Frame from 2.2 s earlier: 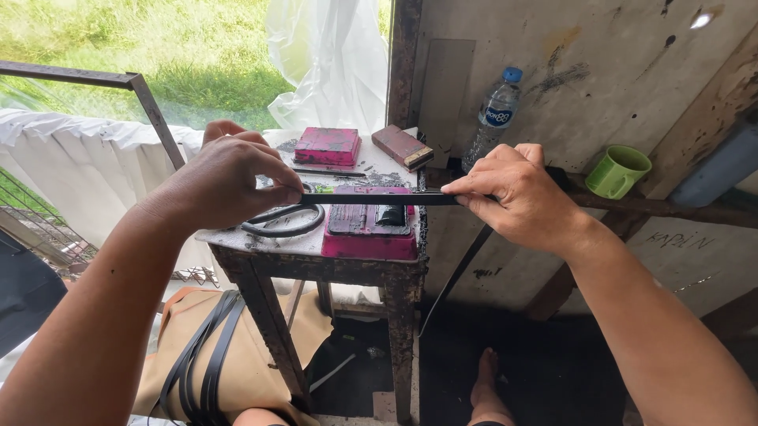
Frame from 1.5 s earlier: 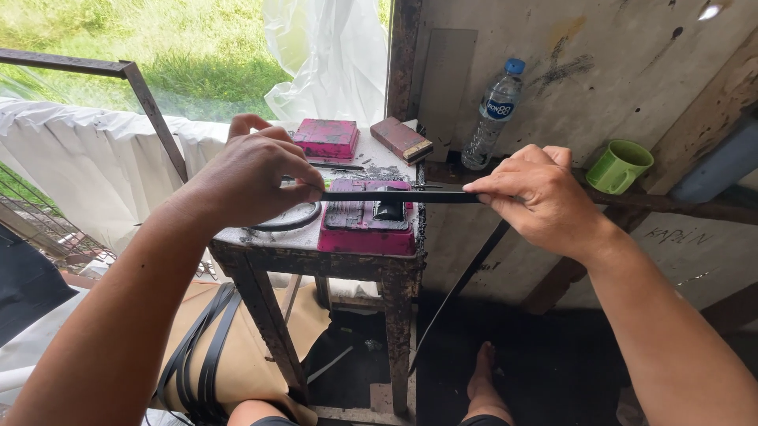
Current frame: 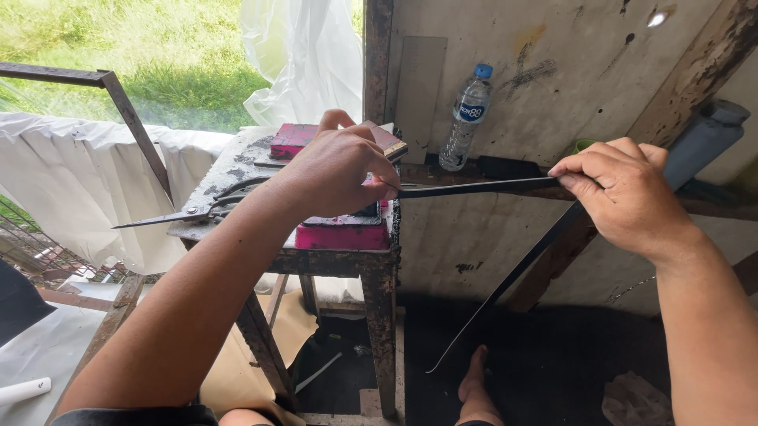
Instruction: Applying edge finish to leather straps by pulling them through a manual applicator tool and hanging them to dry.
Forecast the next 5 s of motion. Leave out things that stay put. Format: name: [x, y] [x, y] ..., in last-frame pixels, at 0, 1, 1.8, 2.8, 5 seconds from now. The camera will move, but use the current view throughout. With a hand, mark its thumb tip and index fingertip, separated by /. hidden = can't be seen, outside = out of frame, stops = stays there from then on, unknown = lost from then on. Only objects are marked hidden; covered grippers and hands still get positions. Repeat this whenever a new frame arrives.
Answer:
black leather strap: [571, 195] [565, 151] [537, 148] [569, 185] hidden
left hand: [397, 194]/[396, 197] [379, 172]/[368, 176] [372, 172]/[365, 173] [381, 159]/[385, 163] outside
right hand: [565, 176]/[554, 178] [546, 111]/[541, 112] [523, 109]/[520, 108] [567, 126]/[556, 118] outside

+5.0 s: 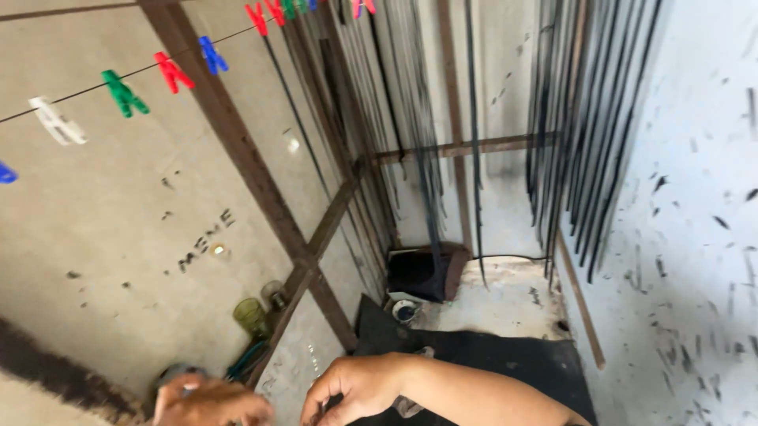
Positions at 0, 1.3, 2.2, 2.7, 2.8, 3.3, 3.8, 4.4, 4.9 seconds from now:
black leather strap: hidden [475, 202] [615, 135] [622, 131] [622, 130] [635, 119] [662, 83] [679, 64] [680, 66]
left hand: outside/[265, 425] [422, 142]/[432, 135] outside outside outside outside outside outside outside
right hand: [323, 425]/[303, 425] [490, 157]/[490, 153] [635, 103]/[637, 101] [644, 96]/[644, 93] [644, 93]/[644, 91] [668, 73]/[669, 69] [701, 17]/[699, 20] outside/[706, 2] outside

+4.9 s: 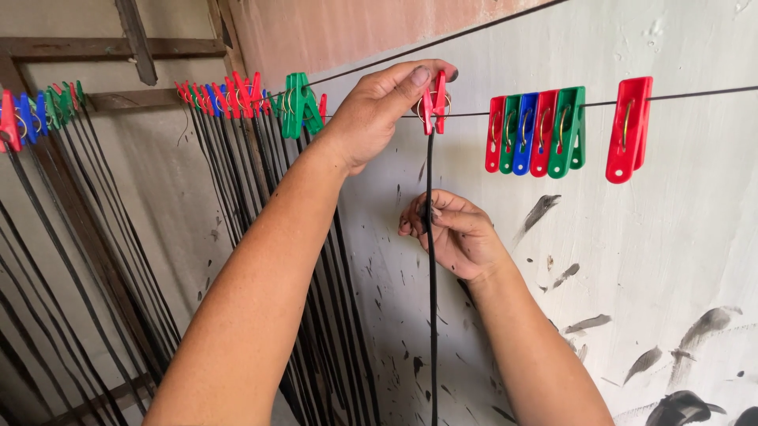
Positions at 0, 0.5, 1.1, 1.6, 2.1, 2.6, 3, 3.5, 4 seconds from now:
black leather strap: [434, 296] [439, 296] [434, 296] [422, 290] [402, 293] [379, 288] [366, 283] stops
red clothespin: [434, 102] [433, 106] [436, 106] [403, 109] [379, 113] [348, 115] [340, 115] stops
left hand: [426, 72]/[454, 73] [424, 75]/[453, 73] [445, 89]/[453, 91] [406, 96]/[408, 95] [376, 99]/[382, 105] [343, 104]/[350, 108] [336, 104]/[342, 110] [336, 102]/[342, 100] [335, 100]/[338, 91]
right hand: [434, 215]/[428, 219] [435, 216]/[430, 220] [436, 215]/[423, 209] [451, 222]/[410, 238] [426, 244]/[392, 260] [403, 248]/[372, 264] [393, 248]/[364, 264] stops

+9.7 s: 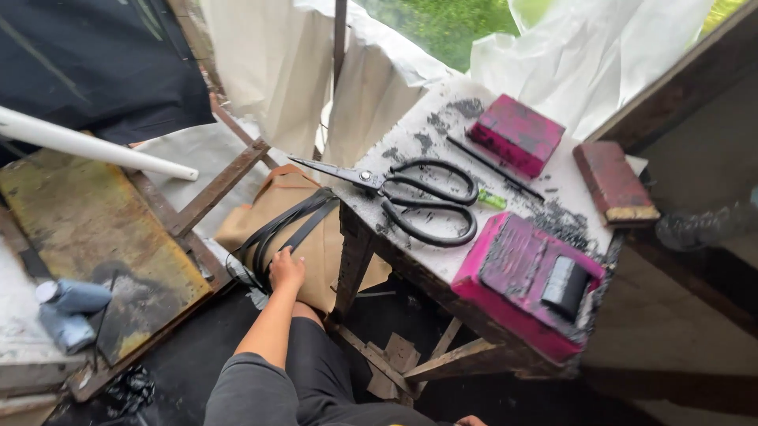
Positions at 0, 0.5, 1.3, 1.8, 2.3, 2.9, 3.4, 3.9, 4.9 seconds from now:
black leather strap: [302, 233] [311, 231] [340, 369] [375, 376] [360, 345] [413, 406] [479, 425] outside [427, 350]
left hand: [302, 258]/[290, 248] [298, 254]/[296, 247] [318, 319]/[326, 319] [294, 258]/[304, 256] [233, 227]/[237, 226] [262, 304]/[251, 288] [415, 413]/[436, 406] [456, 406]/[477, 391] [374, 329]/[387, 317]

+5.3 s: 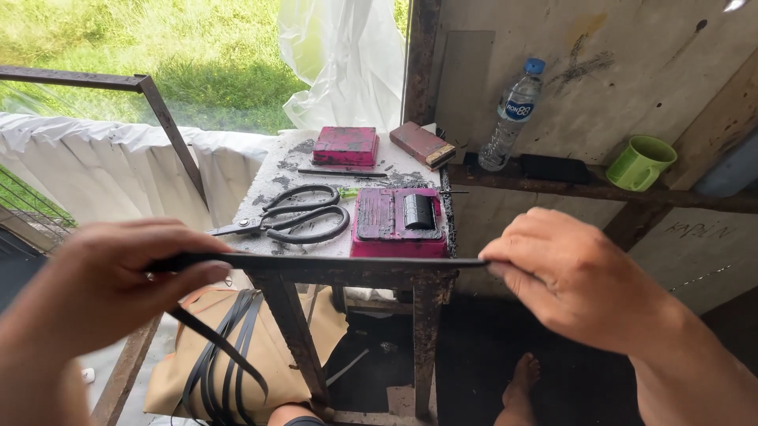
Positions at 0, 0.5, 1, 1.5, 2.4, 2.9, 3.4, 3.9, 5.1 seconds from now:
black leather strap: [261, 260] [184, 131] [310, 155] [316, 156] [313, 122] [289, 127] [265, 147] [284, 180] [388, 202]
left hand: [218, 278]/[228, 257] [151, 137]/[152, 127] [292, 164]/[301, 153] [304, 162]/[313, 150] [302, 123]/[302, 121] [284, 129]/[276, 130] [254, 149]/[245, 147] [270, 179]/[268, 179] [367, 208]/[368, 208]
right hand: [493, 266]/[484, 260] [434, 199]/[424, 194] [456, 177]/[443, 180] [441, 190]/[427, 187] [413, 187]/[414, 177] [419, 191]/[416, 174] [412, 195]/[405, 187] [427, 202]/[416, 202] [528, 203]/[518, 201]

